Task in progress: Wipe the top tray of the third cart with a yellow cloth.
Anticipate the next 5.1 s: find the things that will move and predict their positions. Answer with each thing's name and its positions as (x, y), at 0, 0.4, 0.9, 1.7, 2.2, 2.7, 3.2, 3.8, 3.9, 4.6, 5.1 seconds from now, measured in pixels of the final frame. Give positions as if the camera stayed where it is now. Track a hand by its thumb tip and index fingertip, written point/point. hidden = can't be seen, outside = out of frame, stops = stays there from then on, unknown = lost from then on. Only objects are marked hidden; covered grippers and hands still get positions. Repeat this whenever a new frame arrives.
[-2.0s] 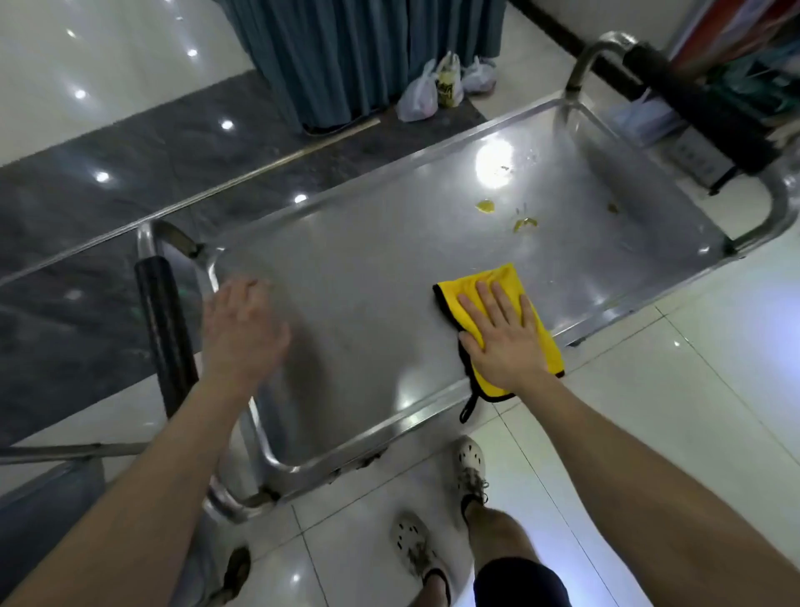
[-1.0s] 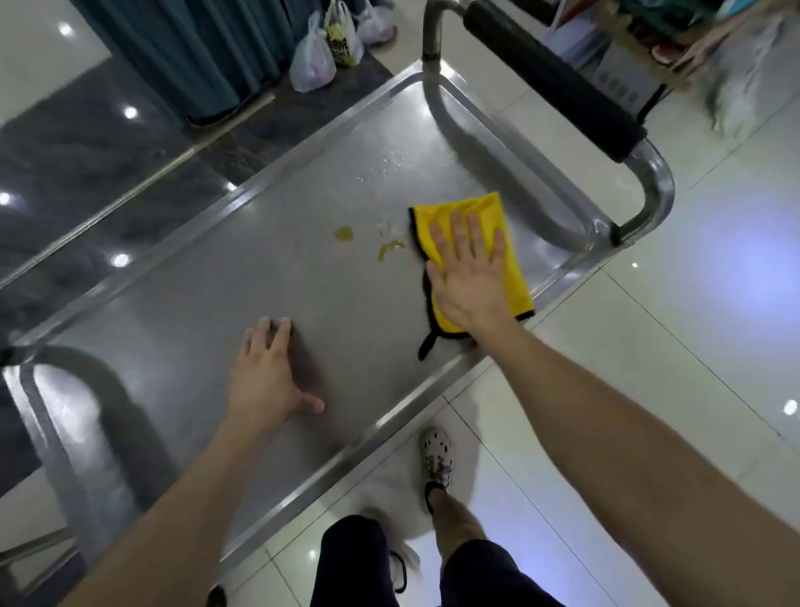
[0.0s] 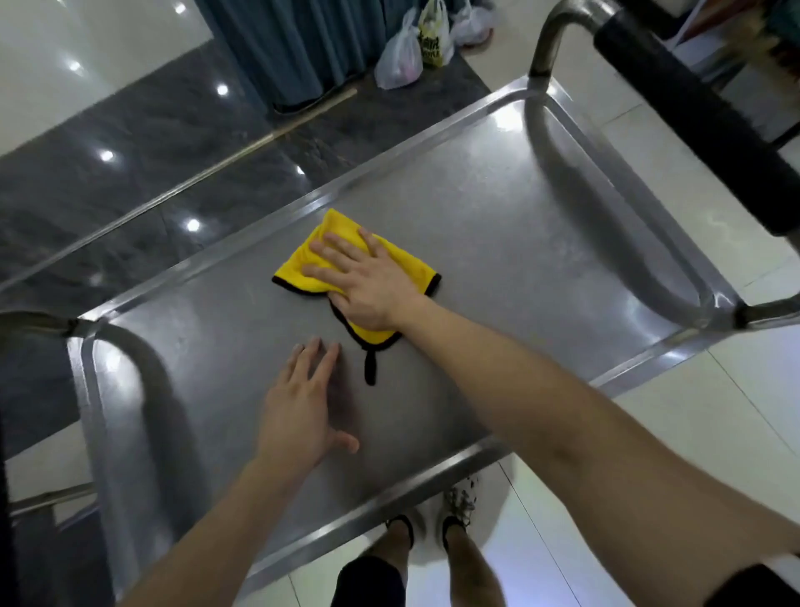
yellow cloth with black trim: (358, 277) (527, 144) (316, 270) (349, 298) (508, 255) (577, 274) (440, 408) (467, 405) (408, 441) (385, 458) (293, 506)
left hand: (368, 447)/(332, 333) (370, 443)/(332, 330) (369, 448)/(332, 334) (369, 447)/(330, 336) (369, 447)/(330, 335) (366, 452)/(333, 340) (360, 454)/(330, 342) (366, 445)/(332, 339) (359, 430)/(329, 348) (249, 596)/(203, 490) (6, 550)/outside
right hand: (332, 294)/(310, 267) (489, 141)/(505, 112) (296, 288)/(274, 262) (323, 321)/(301, 290) (463, 259)/(469, 218) (542, 276)/(537, 235) (413, 430)/(389, 390) (434, 423)/(422, 377) (372, 472)/(356, 423) (341, 457)/(354, 405) (257, 530)/(254, 471)

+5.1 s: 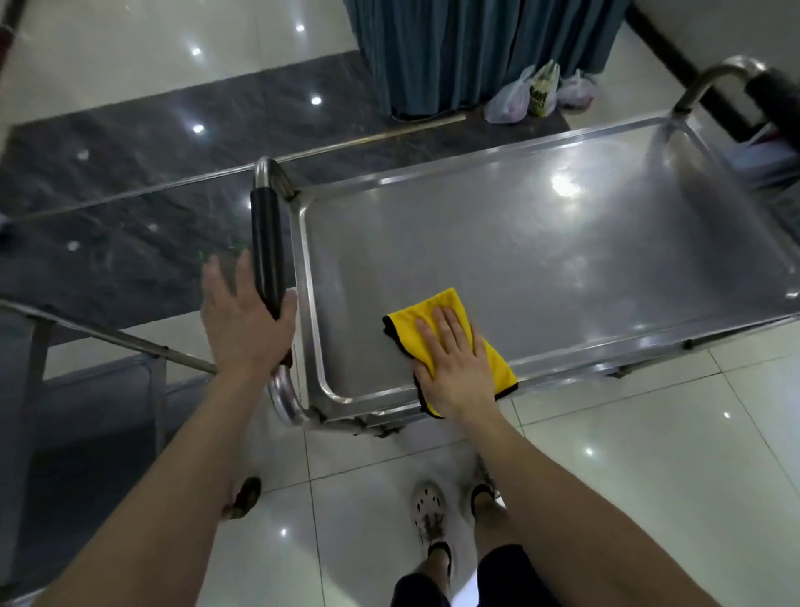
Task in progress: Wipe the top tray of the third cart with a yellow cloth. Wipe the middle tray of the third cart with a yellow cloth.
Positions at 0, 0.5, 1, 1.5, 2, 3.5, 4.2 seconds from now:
yellow cloth with black trim: (450, 350) (359, 255) (352, 319) (497, 262) (397, 256) (484, 490) (432, 460)
left hand: (291, 293)/(246, 257) (279, 297)/(256, 275) (278, 293)/(258, 272) (277, 297)/(252, 268) (273, 295)/(244, 269) (450, 490)/(443, 481) (390, 453)/(406, 450)
right hand: (418, 362)/(425, 319) (333, 263)/(328, 234) (314, 336)/(304, 303) (471, 262)/(475, 232) (371, 272)/(363, 243) (501, 465)/(498, 449) (449, 430)/(449, 418)

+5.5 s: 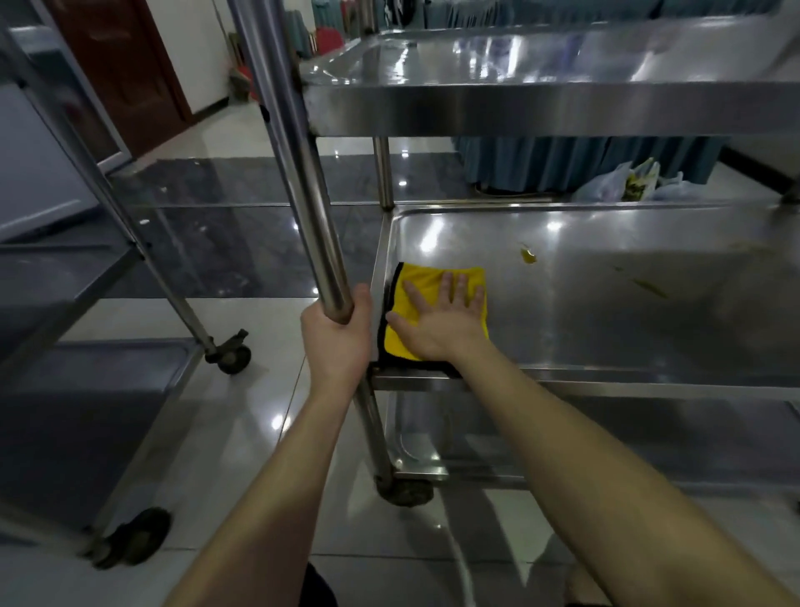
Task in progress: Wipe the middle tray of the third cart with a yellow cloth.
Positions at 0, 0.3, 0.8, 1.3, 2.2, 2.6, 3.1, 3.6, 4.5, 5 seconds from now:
yellow cloth with black trim: (434, 315) (418, 304) (618, 325) (412, 307) (654, 325) (667, 331) outside (751, 314) (744, 315) (725, 307)
left hand: (361, 282)/(348, 329) (358, 287)/(353, 324) (359, 291)/(348, 326) (358, 290)/(345, 328) (608, 329)/(573, 312) (640, 317)/(579, 294) (644, 338)/(591, 307) (634, 334)/(577, 302) stops
right hand: (390, 311)/(412, 277) (378, 300)/(398, 271) (585, 315)/(594, 289) (378, 302)/(390, 273) (618, 320)/(626, 287) (651, 323)/(640, 289) outside (738, 313)/(725, 280) (737, 311)/(718, 279) (686, 298)/(685, 272)

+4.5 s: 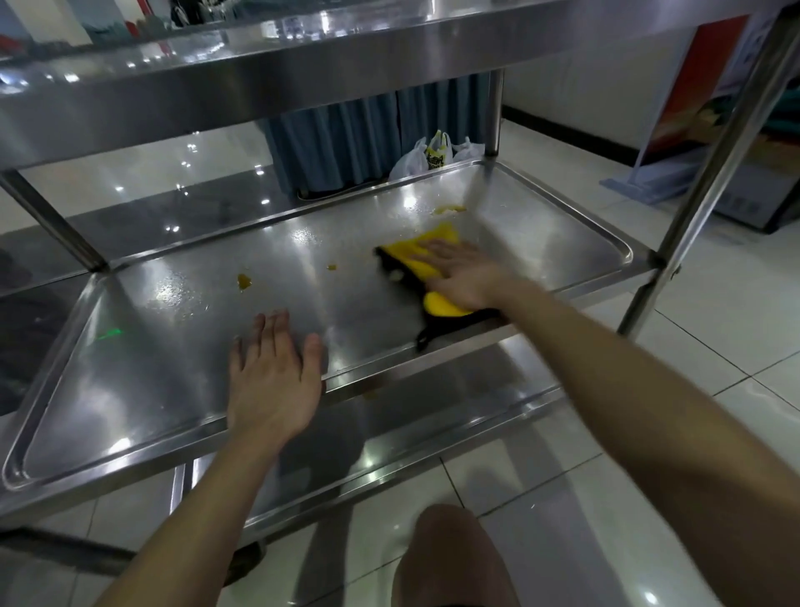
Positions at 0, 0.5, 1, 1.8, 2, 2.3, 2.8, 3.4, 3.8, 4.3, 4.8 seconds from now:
yellow cloth with black trim: (435, 275) (423, 272) (483, 255) (397, 325) (400, 322) (402, 319) (222, 376) (202, 360) (92, 429) (200, 424) (287, 388)
left hand: (309, 339)/(279, 316) (311, 338)/(281, 317) (311, 334)/(277, 315) (297, 330)/(281, 302) (224, 344)/(210, 322) (143, 383)/(123, 358) (100, 379)/(93, 345) outside outside outside outside
right hand: (423, 276)/(410, 248) (382, 276)/(389, 249) (467, 256)/(461, 227) (360, 333)/(357, 293) (362, 332)/(359, 291) (358, 325)/(361, 285) (174, 395)/(171, 352) (151, 374)/(162, 333) (14, 460)/(34, 406) (175, 471)/(150, 425) (246, 376)/(272, 353)

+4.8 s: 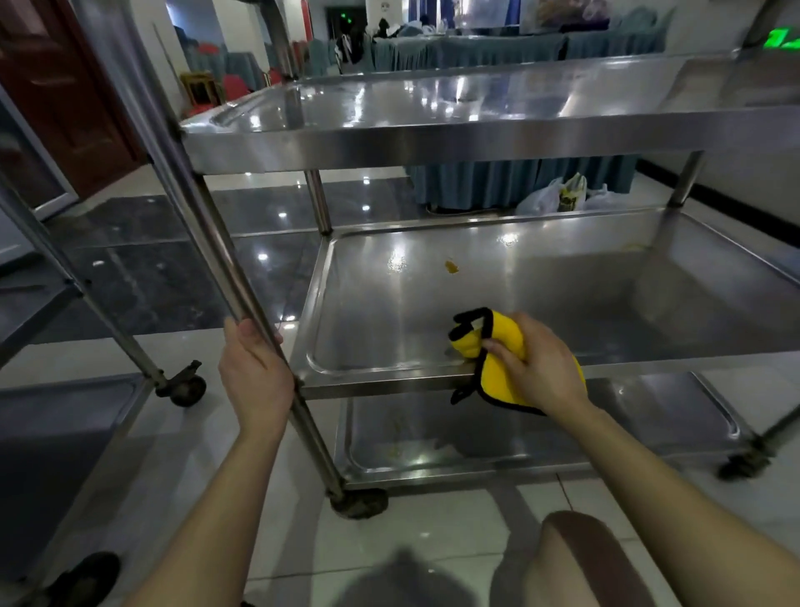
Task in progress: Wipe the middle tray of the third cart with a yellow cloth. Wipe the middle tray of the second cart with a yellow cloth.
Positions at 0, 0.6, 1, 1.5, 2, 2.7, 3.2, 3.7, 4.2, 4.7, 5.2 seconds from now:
yellow cloth with black trim: (515, 360) (638, 307) hidden hidden hidden outside outside outside (611, 36) (614, 54) (608, 88)
left hand: (235, 321)/(264, 333) (253, 380)/(269, 377) outside unknown
right hand: (488, 342)/(501, 330) (571, 266)/(584, 264) unknown

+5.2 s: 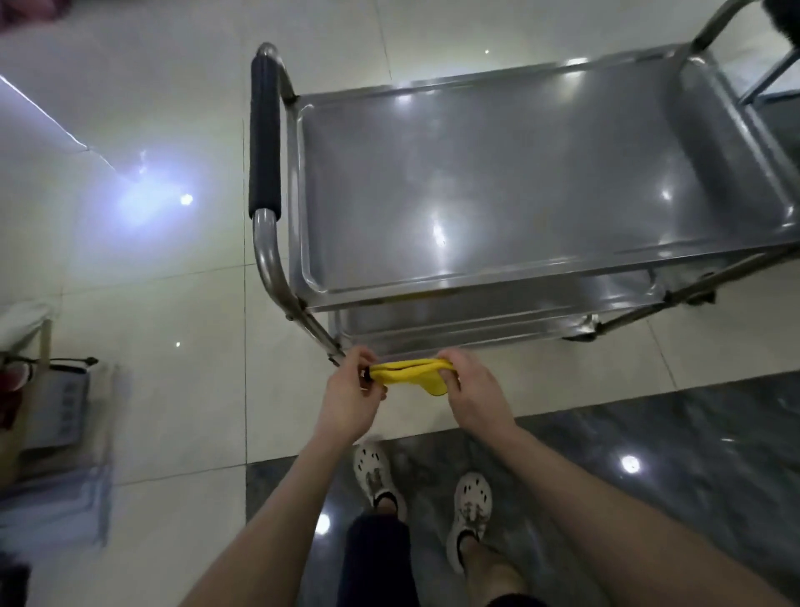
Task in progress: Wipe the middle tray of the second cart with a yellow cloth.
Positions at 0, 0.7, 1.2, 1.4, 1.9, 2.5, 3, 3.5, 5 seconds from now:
yellow cloth with black trim: (411, 374) (396, 351) (386, 315) (386, 307) (389, 310) (357, 284) (448, 290) (360, 289) (450, 235)
left hand: (372, 383)/(377, 363) (364, 336)/(366, 338) (359, 307)/(363, 289) (342, 352)/(340, 353) (320, 312)/(314, 325) (316, 315)/(312, 334) (320, 321)/(315, 335) (319, 321)/(314, 334) (401, 312)/(382, 290)
right hand: (444, 369)/(439, 362) (417, 334)/(417, 327) (398, 299)/(399, 279) (393, 314)/(397, 297) (356, 321)/(360, 289) (328, 297)/(327, 271) (421, 295)/(427, 269) (330, 302)/(329, 277) (421, 245)/(426, 220)

